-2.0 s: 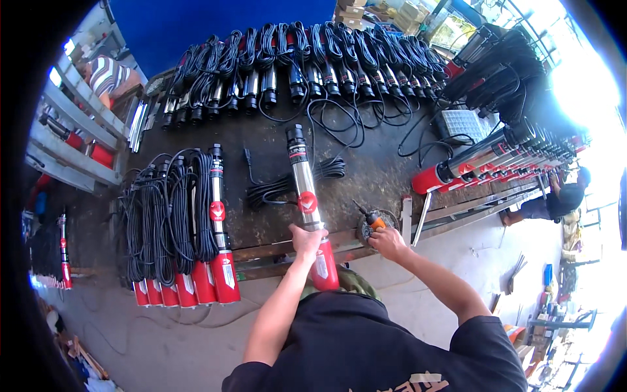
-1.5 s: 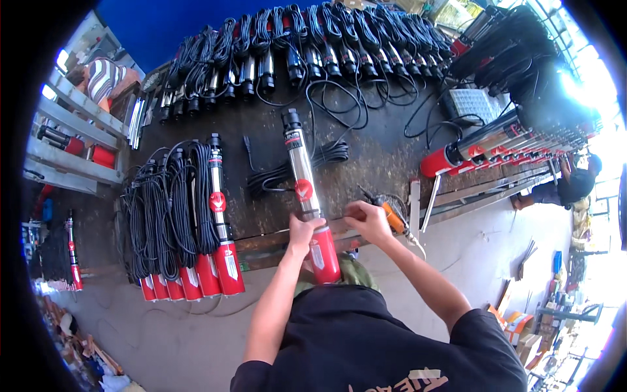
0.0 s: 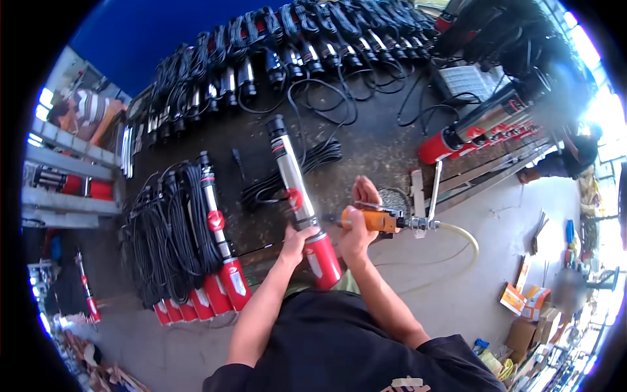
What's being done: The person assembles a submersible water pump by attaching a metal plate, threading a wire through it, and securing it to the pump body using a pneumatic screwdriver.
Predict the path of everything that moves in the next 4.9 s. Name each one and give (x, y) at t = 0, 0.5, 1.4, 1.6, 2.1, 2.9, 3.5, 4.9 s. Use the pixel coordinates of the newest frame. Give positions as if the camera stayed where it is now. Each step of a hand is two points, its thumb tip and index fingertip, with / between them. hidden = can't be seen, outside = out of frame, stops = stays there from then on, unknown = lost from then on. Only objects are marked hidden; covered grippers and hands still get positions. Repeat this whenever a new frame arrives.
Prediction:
orange pneumatic screwdriver: (374, 221) (364, 215) (355, 217) (355, 214) (445, 254) (444, 246) (394, 251) (370, 211)
left hand: (316, 229)/(307, 216) (319, 228)/(309, 215) (319, 228)/(307, 215) (317, 228)/(305, 215) (395, 215)/(395, 213) (373, 202)/(380, 213) (326, 230)/(334, 235) (299, 218)/(303, 225)
right hand: (350, 207)/(364, 181) (342, 208)/(348, 198) (334, 213)/(340, 206) (330, 210)/(335, 202) (428, 231)/(435, 227) (424, 228)/(435, 221) (369, 238)/(375, 231) (352, 209)/(355, 200)

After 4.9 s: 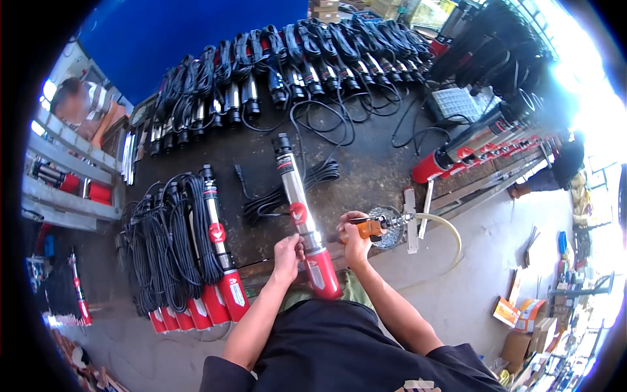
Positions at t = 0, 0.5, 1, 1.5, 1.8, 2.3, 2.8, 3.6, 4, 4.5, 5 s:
steel submersible pump with red base: (302, 216) (303, 213) (303, 213) (303, 213) (303, 213) (303, 213) (303, 213) (303, 213) (303, 213) (311, 216) (321, 212)
orange pneumatic screwdriver: (367, 228) (454, 241) (402, 213) (334, 167) (302, 153) (305, 133) (300, 128) (313, 134) (305, 140) (286, 138) (283, 138)
left hand: (298, 235)/(302, 241) (392, 233)/(390, 235) (346, 207)/(353, 207) (303, 187)/(308, 187) (295, 165)/(296, 171) (293, 168)/(294, 165) (277, 182)/(281, 180) (293, 164)/(300, 165) (299, 159)/(303, 162) (301, 162)/(306, 162) (344, 232)/(313, 225)
right hand: (350, 227)/(352, 218) (439, 225)/(446, 215) (387, 202)/(394, 191) (330, 169)/(332, 155) (303, 154)/(304, 142) (304, 134)/(305, 126) (297, 133)/(298, 127) (312, 135)/(313, 125) (304, 141)/(303, 131) (287, 140)/(286, 133) (287, 139)/(285, 136)

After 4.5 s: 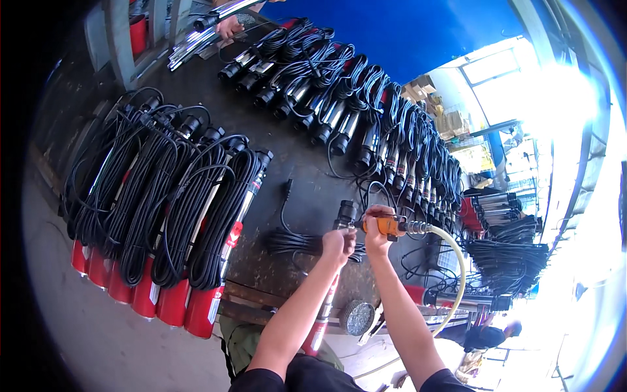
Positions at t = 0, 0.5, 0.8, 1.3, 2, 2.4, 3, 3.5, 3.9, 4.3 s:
steel submersible pump with red base: (331, 284) (330, 280) (330, 280) (296, 274) (270, 277) (287, 295) (295, 296) (312, 297) stops
orange pneumatic screwdriver: (386, 226) (383, 223) (391, 228) (363, 320) stops
long narrow metal guard plate: hidden hidden hidden hidden (390, 318) (390, 318) (388, 311) (410, 349) (408, 376) (381, 360)
left hand: (346, 229)/(351, 234) (334, 306)/(316, 286) (331, 305)/(314, 284) (296, 299)/(275, 278) (278, 298)/(266, 281) (301, 306)/(280, 295) (299, 301)/(279, 282) (374, 367)/(374, 357) (388, 356)/(389, 349) (372, 332)/(371, 326)
right hand: (369, 216)/(373, 211) (368, 215)/(371, 212) (372, 218)/(377, 210) (370, 319)/(359, 311) (318, 316)/(317, 293) (274, 357)/(271, 342) (374, 313)/(376, 317) (387, 351)/(383, 345) (403, 360)/(403, 350) (376, 338)/(372, 333)

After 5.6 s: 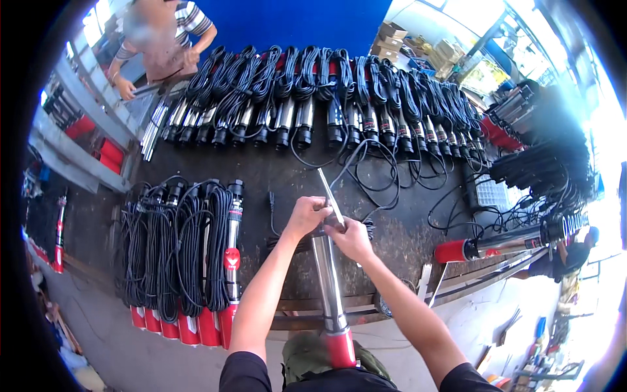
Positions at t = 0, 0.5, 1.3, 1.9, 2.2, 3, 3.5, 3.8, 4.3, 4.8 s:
long narrow metal guard plate: (331, 199) (316, 215) (322, 263) (324, 259) (323, 261) (330, 280) stops
left hand: (328, 210)/(330, 204) (324, 199)/(327, 204) (321, 196)/(324, 205) (318, 207)/(313, 207) (326, 254)/(307, 250) (326, 249)/(307, 231) (328, 249)/(306, 235) (331, 250)/(310, 235) stops
right hand: (329, 226)/(338, 225) (323, 240)/(333, 236) (329, 288)/(336, 270) (325, 281)/(334, 265) (333, 291)/(337, 276) (388, 310)/(384, 305) (388, 303)/(385, 301) (371, 281)/(369, 275) (320, 230)/(320, 224) (331, 226)/(331, 229)

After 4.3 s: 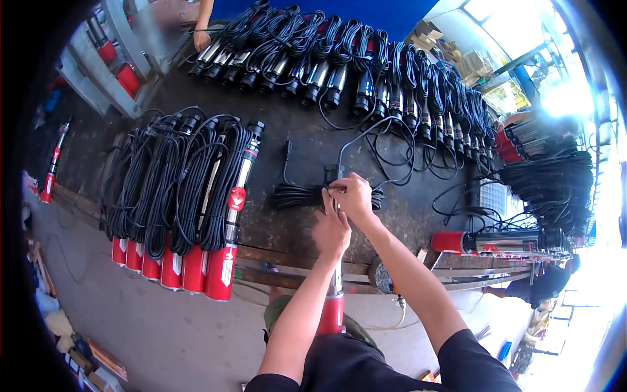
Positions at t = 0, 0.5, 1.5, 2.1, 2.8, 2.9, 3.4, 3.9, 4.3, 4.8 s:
orange pneumatic screwdriver: hidden hidden (391, 279) (437, 210) (394, 185) (393, 184) (390, 183) stops
right hand: (334, 189)/(335, 183) (344, 187)/(343, 191) (392, 263)/(386, 262) (455, 206)/(443, 202) (375, 172)/(381, 164) (373, 173)/(379, 165) (371, 175)/(376, 167) (366, 178)/(370, 173) (368, 177)/(372, 167) (365, 177)/(367, 168)

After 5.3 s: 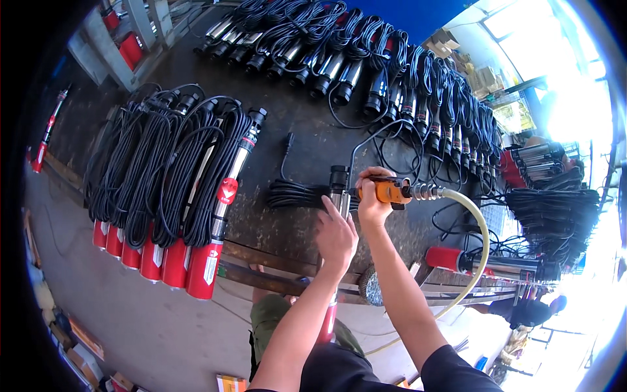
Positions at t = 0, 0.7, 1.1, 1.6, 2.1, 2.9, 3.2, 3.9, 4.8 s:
orange pneumatic screwdriver: (389, 192) (433, 259) (454, 346) (450, 356) (442, 348) (393, 335) (397, 329) (372, 305) (399, 320)
long narrow metal guard plate: (341, 235) (335, 241) (328, 241) (328, 241) (328, 241) (328, 241) (328, 241) (326, 242) (333, 248)
left hand: (347, 217)/(322, 198) (352, 218)/(335, 200) (378, 285)/(375, 285) (397, 294)/(394, 300) (376, 299)/(379, 303) (330, 293)/(332, 300) (327, 292)/(330, 300) (302, 289)/(306, 284) (330, 290)/(331, 294)
right hand: (366, 180)/(370, 172) (414, 233)/(427, 222) (452, 327)/(461, 325) (448, 341)/(455, 336) (435, 335)/(444, 329) (377, 322)/(382, 317) (378, 317)/(386, 309) (355, 291)/(362, 290) (384, 309)/(389, 301)

